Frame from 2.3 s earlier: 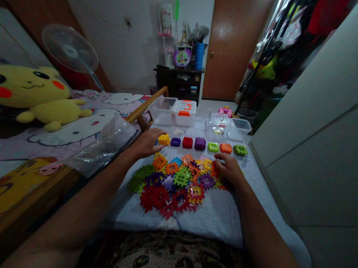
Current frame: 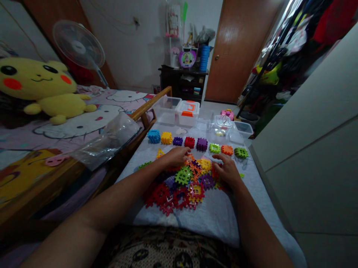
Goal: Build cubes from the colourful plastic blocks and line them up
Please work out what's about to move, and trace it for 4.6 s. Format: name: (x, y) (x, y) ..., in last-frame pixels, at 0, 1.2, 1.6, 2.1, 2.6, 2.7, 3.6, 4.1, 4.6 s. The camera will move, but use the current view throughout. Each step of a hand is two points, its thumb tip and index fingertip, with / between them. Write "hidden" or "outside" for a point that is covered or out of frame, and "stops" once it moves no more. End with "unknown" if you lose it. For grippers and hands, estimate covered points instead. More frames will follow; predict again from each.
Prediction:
orange square tile: (191, 159) (198, 164) (204, 160) (205, 163) (207, 161) (208, 161) (196, 163) (196, 164) (226, 147)
orange square tile: hidden hidden (168, 162) (171, 163) (174, 163) (175, 163) (194, 159) (195, 161) hidden
left hand: (186, 158)/(192, 155) (191, 160)/(195, 160) (169, 167)/(173, 160) (170, 172)/(176, 160) (170, 165)/(177, 157) (172, 163)/(177, 156) (192, 160)/(197, 152) (195, 160)/(197, 152) (171, 154)/(171, 147)
right hand: (215, 163)/(212, 159) (203, 168)/(201, 164) (207, 163)/(206, 163) (205, 170)/(203, 167) (207, 167)/(206, 155) (208, 166)/(207, 154) (199, 169)/(195, 155) (200, 169)/(194, 154) (223, 154)/(224, 143)

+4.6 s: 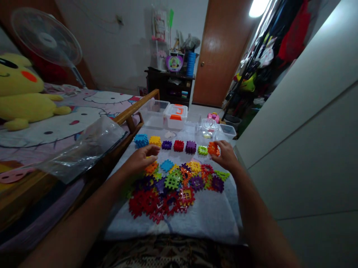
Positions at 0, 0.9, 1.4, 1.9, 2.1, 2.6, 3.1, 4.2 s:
yellow window tile: (195, 166) (195, 166) (195, 166) (195, 166) (195, 166) (194, 166) (195, 165) (202, 164)
left hand: (160, 159)/(160, 151) (143, 161)/(141, 157) stops
right hand: (211, 155)/(211, 145) (214, 153)/(214, 143) (211, 174)/(204, 163) (199, 171)/(196, 160) (196, 172)/(195, 162) (196, 172)/(193, 161) (192, 167)/(189, 163) (201, 166)/(205, 160)

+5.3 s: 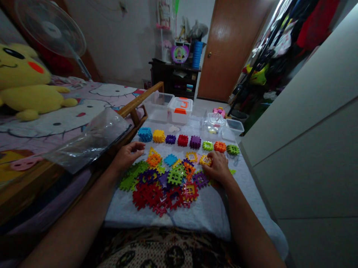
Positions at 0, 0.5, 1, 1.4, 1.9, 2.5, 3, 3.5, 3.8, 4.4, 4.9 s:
yellow window tile: (206, 160) (205, 159) (192, 163) (192, 163) (159, 132) stops
dark purple cutout tile: (148, 177) (148, 177) (148, 177) (148, 177) (148, 177) (148, 177) (148, 177) (148, 177) (148, 177) (152, 170) (157, 166)
left hand: (146, 151)/(145, 147) (174, 161)/(179, 151) (188, 168)/(194, 158) (190, 169)/(193, 158) (154, 136)/(158, 128) (155, 141)/(160, 130) (157, 140)/(162, 125) (149, 169)/(156, 160) (142, 187)/(152, 169) (151, 178)/(160, 165) (156, 165)/(166, 162)
right hand: (205, 165)/(208, 158) (204, 163)/(206, 157) (193, 169)/(193, 157) (193, 167)/(193, 155) (199, 161)/(200, 148) (199, 162)/(200, 149) (202, 161)/(203, 149) (196, 163)/(195, 162) (189, 166)/(190, 161) (192, 165)/(189, 162) (188, 161)/(184, 159)

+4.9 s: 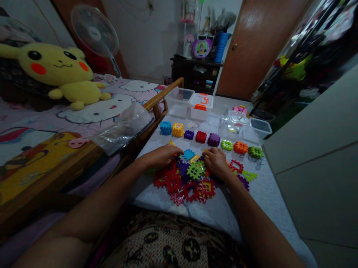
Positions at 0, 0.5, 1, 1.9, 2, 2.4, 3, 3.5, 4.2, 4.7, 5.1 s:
dark purple cutout tile: (176, 158) (181, 154) (186, 150) (188, 154) (189, 154) (209, 155) (211, 156) (211, 155) (191, 133) stops
left hand: (175, 157)/(184, 156) (174, 157)/(185, 156) (183, 149)/(187, 151) (185, 159)/(191, 151) (185, 158)/(191, 151) (207, 159)/(213, 150) (208, 161)/(217, 153) (208, 161)/(217, 151) (187, 136)/(196, 129) (186, 137)/(196, 128) (184, 154)/(191, 147)
right hand: (205, 158)/(201, 155) (216, 154)/(215, 154) (217, 163)/(214, 158) (210, 161)/(210, 148) (212, 159)/(213, 147) (225, 154)/(225, 145) (227, 153)/(227, 146) (227, 153)/(228, 145) (228, 153)/(228, 145) (227, 154)/(228, 146) (217, 159)/(215, 153)

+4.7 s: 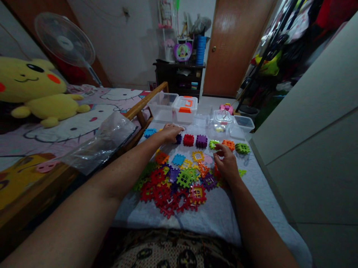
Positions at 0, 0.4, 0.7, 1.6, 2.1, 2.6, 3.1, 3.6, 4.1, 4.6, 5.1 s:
green lattice tile: (188, 177) (188, 177) (188, 177) (199, 165) (199, 164) (206, 160) (202, 161) (200, 162) (198, 162) (198, 160) (205, 157)
left hand: (174, 142)/(183, 132) (170, 161)/(178, 152) (162, 211)/(171, 172) (172, 194)/(175, 170) (187, 177)/(193, 167) (195, 161)/(196, 161) (190, 153)/(193, 150) (147, 171)/(148, 162) (151, 169)/(152, 160) (148, 164)/(150, 159) (148, 165)/(149, 160)
right hand: (215, 154)/(214, 146) (205, 162)/(203, 156) (185, 189)/(182, 166) (207, 173)/(197, 156) (203, 172)/(196, 155) (204, 165)/(204, 151) (199, 168)/(198, 153) (199, 168)/(198, 153) (196, 166)/(198, 151) (195, 166)/(198, 151) (204, 163)/(205, 148)

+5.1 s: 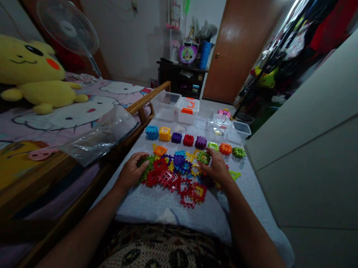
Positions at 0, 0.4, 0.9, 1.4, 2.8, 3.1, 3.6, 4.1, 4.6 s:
green lattice tile: (204, 157) (245, 148) (241, 150) stops
dark purple frame tile: hidden hidden hidden hidden (198, 155) (197, 161) (196, 162) (193, 158) (185, 157)
left hand: (148, 161)/(149, 157) (149, 162)/(149, 157) (150, 163)/(149, 158) (150, 163)/(149, 158) (164, 160)/(166, 153) (179, 164)/(180, 155) (182, 155)/(184, 154) (178, 167)/(186, 152) (182, 162)/(186, 149)
right hand: (203, 163)/(204, 149) (244, 153)/(247, 141) (242, 157)/(239, 144) (241, 156)/(239, 141) (201, 158)/(197, 156) (200, 164)/(195, 159) (197, 168)/(196, 156) (194, 165)/(194, 155) (191, 162)/(192, 151)

